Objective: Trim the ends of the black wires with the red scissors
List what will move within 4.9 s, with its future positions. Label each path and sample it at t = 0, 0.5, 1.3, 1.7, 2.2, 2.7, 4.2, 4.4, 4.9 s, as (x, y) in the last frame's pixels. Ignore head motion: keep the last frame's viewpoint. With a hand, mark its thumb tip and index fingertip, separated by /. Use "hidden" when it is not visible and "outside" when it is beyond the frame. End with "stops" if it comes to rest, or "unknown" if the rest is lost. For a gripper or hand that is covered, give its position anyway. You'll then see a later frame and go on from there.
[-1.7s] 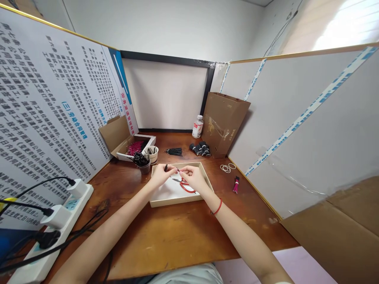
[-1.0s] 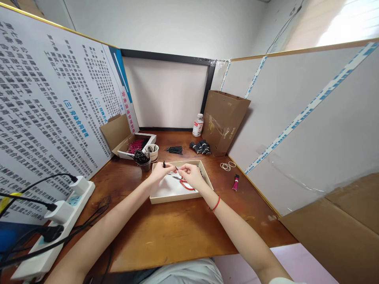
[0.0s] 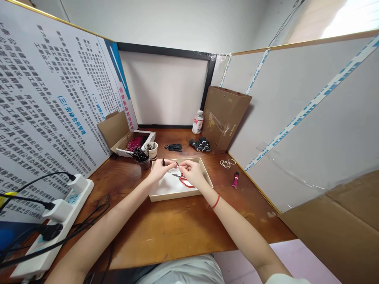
single black wire: hidden hidden hidden hidden (185, 175) (180, 168) hidden hidden hidden

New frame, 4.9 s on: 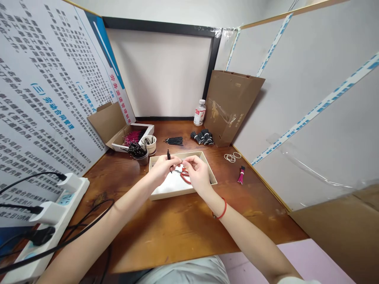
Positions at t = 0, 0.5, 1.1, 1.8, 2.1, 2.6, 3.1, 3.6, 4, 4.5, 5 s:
small bunch of black wires: (169, 156) (169, 156) (171, 157) (175, 159) (176, 160) (171, 159) (160, 160) stops
single black wire: hidden hidden (183, 165) (183, 170) (182, 171) (184, 172) (178, 163) (177, 158) stops
left hand: (183, 162)/(179, 165) (185, 161)/(179, 165) (186, 159)/(182, 165) (188, 161)/(183, 166) (189, 161)/(183, 167) (185, 167)/(182, 168) (175, 162)/(173, 165) (173, 156)/(172, 160) stops
right hand: (182, 161)/(183, 163) (180, 159)/(178, 158) (184, 158)/(181, 157) (184, 158)/(185, 161) (186, 156)/(187, 160) (181, 160)/(180, 164) (183, 169)/(188, 172) (179, 170)/(185, 173) stops

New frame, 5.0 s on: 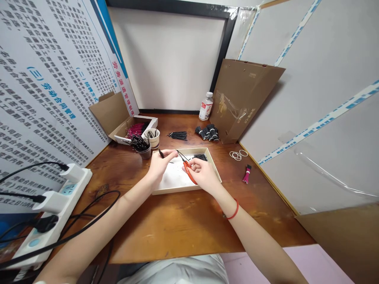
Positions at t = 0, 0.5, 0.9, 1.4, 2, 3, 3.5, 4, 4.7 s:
red-handled scissors: (187, 166) (188, 166) (188, 166) (188, 167) (189, 166) (192, 168) (195, 173) hidden hidden
small bunch of black wires: (162, 154) (162, 154) (162, 153) (161, 153) (162, 153) (164, 152) (170, 155) (176, 159) (178, 161)
single black wire: (183, 155) (184, 155) (184, 155) (184, 156) (184, 156) (183, 158) (186, 161) (189, 168) (190, 177)
left hand: (178, 153)/(177, 155) (179, 153)/(177, 156) (179, 152)/(177, 156) (177, 151)/(175, 156) (179, 153)/(177, 157) (178, 156)/(177, 158) (184, 159)/(182, 162) (190, 164)/(188, 168) (194, 169)/(187, 172)
right hand: (181, 167)/(188, 171) (181, 168)/(188, 171) (181, 168)/(189, 171) (181, 170)/(190, 171) (182, 168)/(189, 171) (186, 169)/(191, 172) (188, 160)/(191, 168) (189, 164)/(190, 170) (189, 167)/(193, 174)

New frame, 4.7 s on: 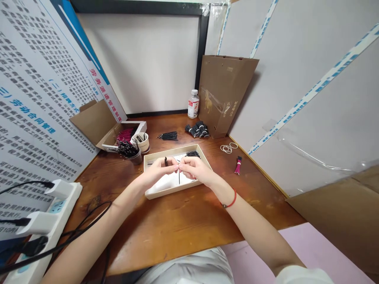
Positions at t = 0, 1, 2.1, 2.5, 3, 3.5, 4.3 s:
small bunch of black wires: (166, 162) (167, 162) (173, 165) (147, 141) (165, 147) (171, 167) (134, 117)
single black wire: (179, 176) hidden (170, 151) (187, 144) (178, 152) hidden hidden
left hand: (182, 167)/(177, 172) (181, 162)/(179, 167) (177, 159)/(174, 165) (158, 140)/(157, 145) (183, 144)/(184, 152) (183, 166)/(178, 175) (145, 120)/(143, 122)
right hand: (177, 166)/(183, 173) (192, 150)/(192, 157) (183, 162)/(188, 173) (198, 156)/(203, 168) (182, 159)/(181, 163) (199, 146)/(197, 147) (194, 154)/(192, 155)

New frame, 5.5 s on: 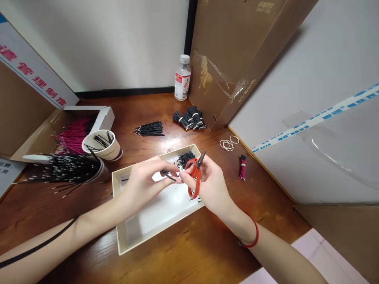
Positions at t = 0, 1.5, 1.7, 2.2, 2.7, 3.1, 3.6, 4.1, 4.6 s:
red-handled scissors: (195, 172) (188, 181) stops
small bunch of black wires: (168, 174) (154, 173) stops
left hand: (178, 177)/(178, 175) (170, 168)/(170, 167) (167, 167)/(170, 168) (168, 167)/(171, 168) (167, 166)/(172, 168) stops
right hand: (178, 177)/(192, 171) (189, 183)/(188, 182) (190, 184)/(188, 183) (188, 183)/(189, 181) stops

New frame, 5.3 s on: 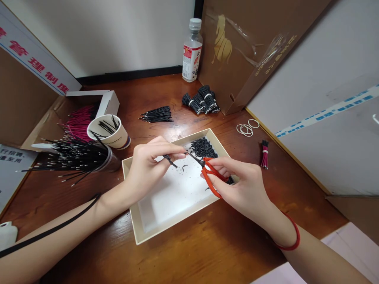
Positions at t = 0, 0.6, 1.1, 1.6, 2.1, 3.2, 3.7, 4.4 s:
red-handled scissors: (207, 168) (207, 168) (207, 168) (206, 169) (207, 167) (210, 167) (201, 165) (198, 164)
small bunch of black wires: (170, 160) (170, 161) (170, 161) (169, 161) (169, 160) (168, 160) (156, 157) (153, 151)
left hand: (177, 153)/(190, 155) (176, 153)/(189, 154) (178, 154)/(190, 154) (178, 154)/(189, 154) (177, 153)/(189, 155) (185, 155)/(188, 158) (183, 147)/(183, 148) (189, 154)/(186, 158)
right hand: (207, 172)/(205, 167) (204, 172)/(206, 168) (205, 172)/(207, 168) (204, 172)/(206, 168) (207, 171)/(207, 168) (203, 171)/(208, 168) (204, 163)/(211, 166) (196, 163)/(201, 165)

